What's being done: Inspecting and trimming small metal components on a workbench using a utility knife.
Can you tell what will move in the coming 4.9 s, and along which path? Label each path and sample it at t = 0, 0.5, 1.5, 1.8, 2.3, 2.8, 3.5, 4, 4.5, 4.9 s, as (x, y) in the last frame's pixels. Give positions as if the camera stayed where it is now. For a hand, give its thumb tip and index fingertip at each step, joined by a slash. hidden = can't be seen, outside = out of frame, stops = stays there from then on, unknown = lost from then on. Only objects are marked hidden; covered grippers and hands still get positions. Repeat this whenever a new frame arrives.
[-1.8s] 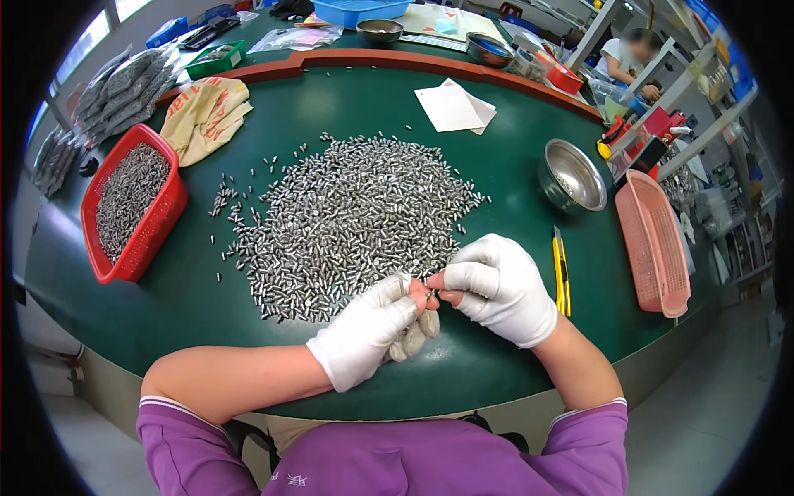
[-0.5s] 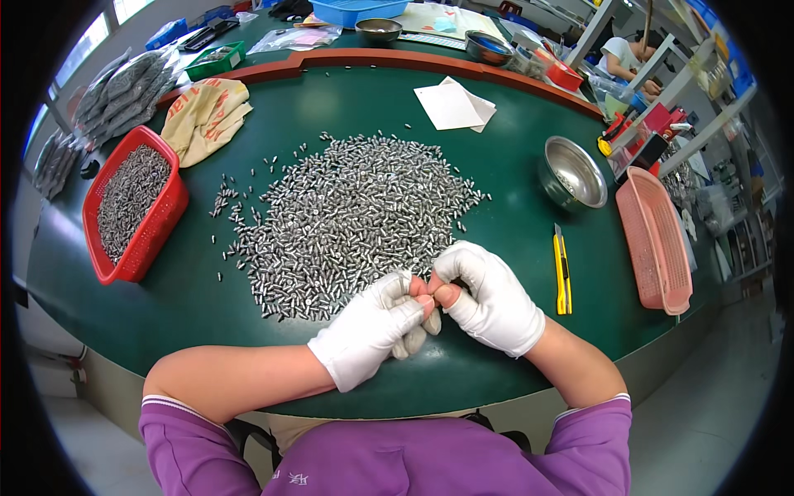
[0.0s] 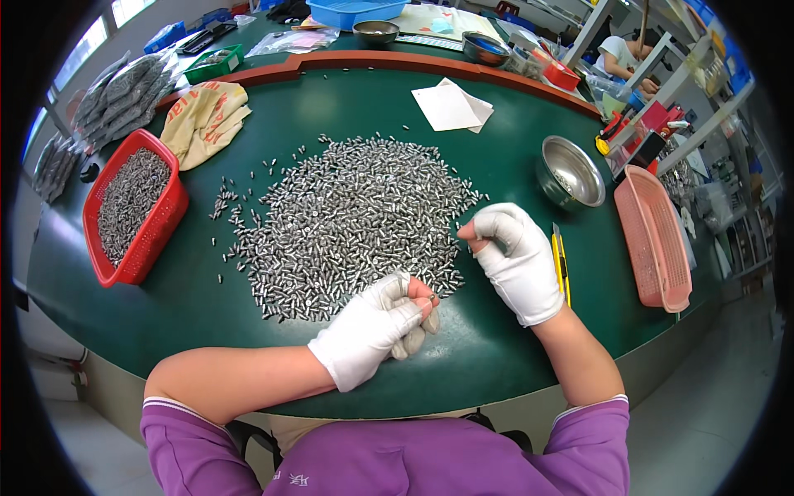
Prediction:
yellow utility knife: (561, 264) (561, 264) (561, 264) (561, 264) (561, 264) (561, 264) (561, 264) (561, 261) (561, 260) (542, 364)
small silver metal component: hidden hidden hidden hidden hidden hidden (429, 296) (427, 300) (435, 334) (416, 346)
left hand: (430, 300)/(429, 302) (431, 303)/(428, 304) (420, 299)/(427, 301) (418, 293)/(427, 301) (429, 297)/(433, 293) (423, 291)/(428, 298) (427, 296)/(431, 303) (428, 299)/(435, 305) (431, 344)/(429, 328) (409, 354)/(410, 339)
right hand: (468, 245)/(466, 234) (447, 306)/(442, 294) (482, 242)/(485, 232) (473, 255)/(475, 247) (441, 287)/(439, 274) (439, 299)/(440, 286) (463, 249)/(462, 239) (506, 207)/(506, 204) (552, 269)/(567, 257) (539, 374)/(541, 353)

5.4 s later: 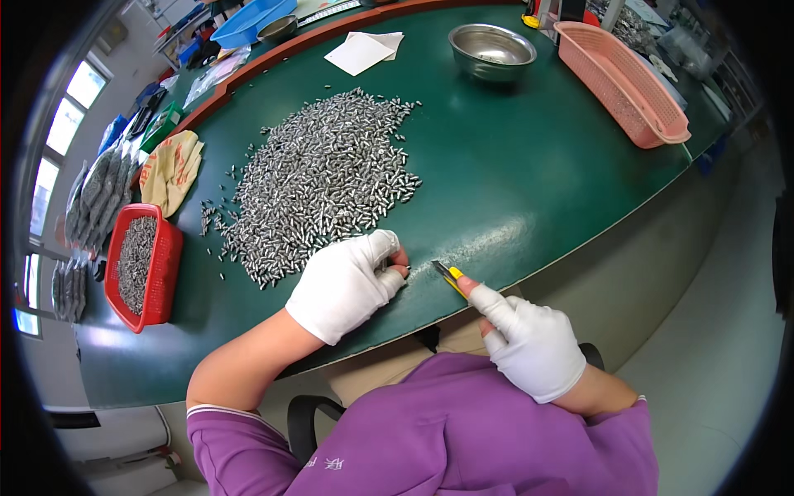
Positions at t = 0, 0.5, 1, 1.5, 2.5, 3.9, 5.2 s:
yellow utility knife: (458, 281) (430, 281) (431, 278) (426, 275) (458, 212) (370, 110) (370, 110)
left hand: (398, 275)/(395, 268) (399, 275)/(391, 270) (400, 277)/(392, 271) (397, 275)/(389, 272) (400, 266)/(394, 265) (379, 210)/(385, 209) (377, 217)/(375, 212)
right hand: (491, 324)/(463, 279) (464, 330)/(440, 280) (479, 328)/(448, 284) (474, 323)/(445, 282) (507, 266)/(477, 213) (391, 211)/(384, 192) (430, 164)/(424, 157)

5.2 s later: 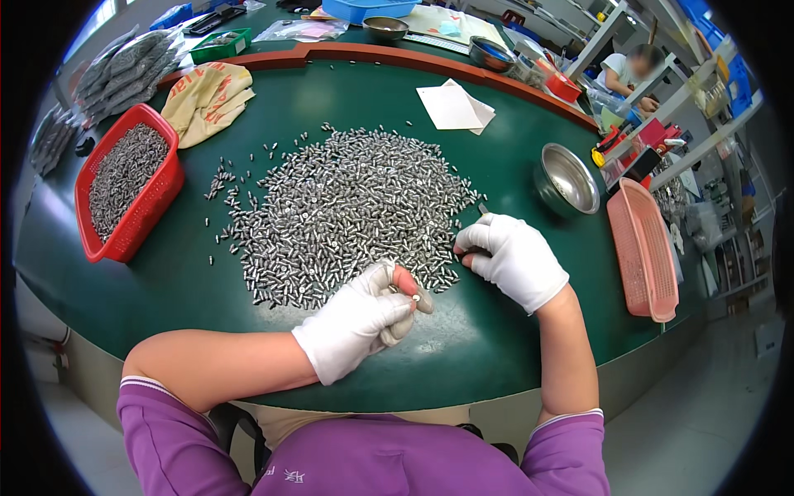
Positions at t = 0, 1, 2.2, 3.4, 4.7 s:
yellow utility knife: (484, 210) (484, 210) (484, 210) (484, 210) (490, 399)
small silver metal component: hidden hidden hidden (418, 285) (411, 342)
left hand: (415, 298)/(411, 288) (420, 296)/(422, 283) (414, 292)/(421, 281) (419, 289)/(419, 287) (399, 345)/(400, 337)
right hand: (468, 258)/(466, 249) (427, 297)/(426, 277) (469, 243)/(471, 236) (469, 230)/(468, 223) (473, 422)/(488, 370)

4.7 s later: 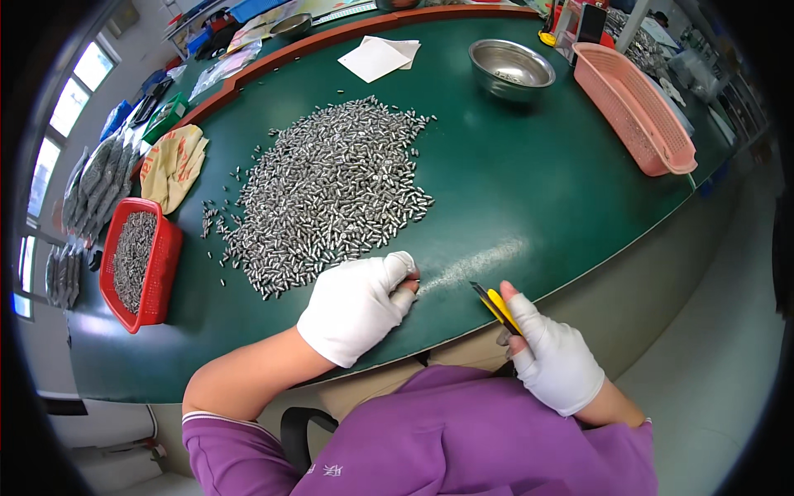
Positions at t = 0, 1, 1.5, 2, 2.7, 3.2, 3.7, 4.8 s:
yellow utility knife: (500, 310) (439, 301) (502, 154) (448, 132) stops
small silver metal component: (417, 280) (416, 294) (404, 255) hidden hidden hidden hidden hidden
left hand: (407, 287)/(405, 279) (408, 298)/(400, 294) (404, 253)/(401, 259) (396, 238)/(398, 239) (400, 233)/(408, 237) (396, 235)/(408, 235) (401, 232)/(406, 228) (386, 229)/(396, 230)
right hand: (514, 343)/(505, 282) (480, 349)/(454, 299) (531, 198)/(511, 160) (446, 202)/(444, 194) (430, 185)/(428, 177) (442, 195)/(440, 184) (409, 237)/(402, 221) (439, 187)/(432, 179)

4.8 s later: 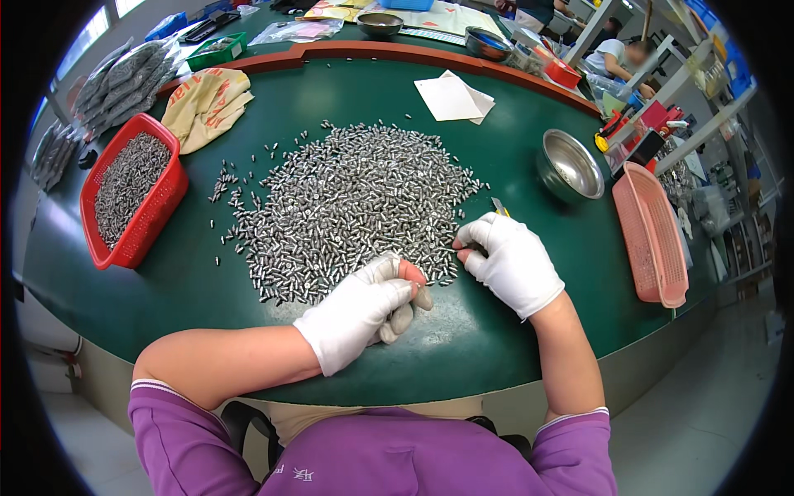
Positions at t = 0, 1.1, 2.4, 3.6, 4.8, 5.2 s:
right hand: (466, 255)/(464, 245) (462, 256)/(459, 244) (468, 269)/(464, 256) (461, 279)/(462, 263) (475, 260)/(473, 248) (437, 295)/(444, 275)

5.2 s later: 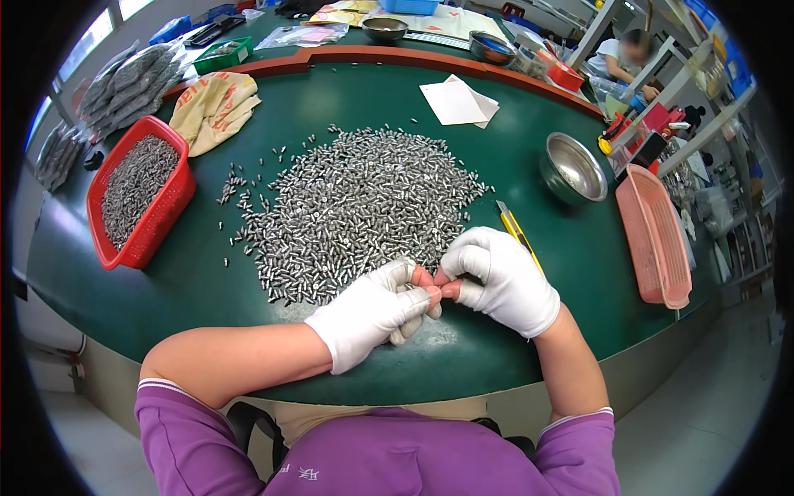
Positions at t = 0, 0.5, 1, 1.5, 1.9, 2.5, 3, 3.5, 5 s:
right hand: (443, 295)/(450, 276) (449, 291)/(448, 273) (466, 274)/(466, 265) (463, 275)/(467, 269) (449, 289)/(452, 276) (446, 289)/(446, 274) (458, 279)/(455, 268) (454, 284)/(457, 274) (450, 280)/(451, 267)

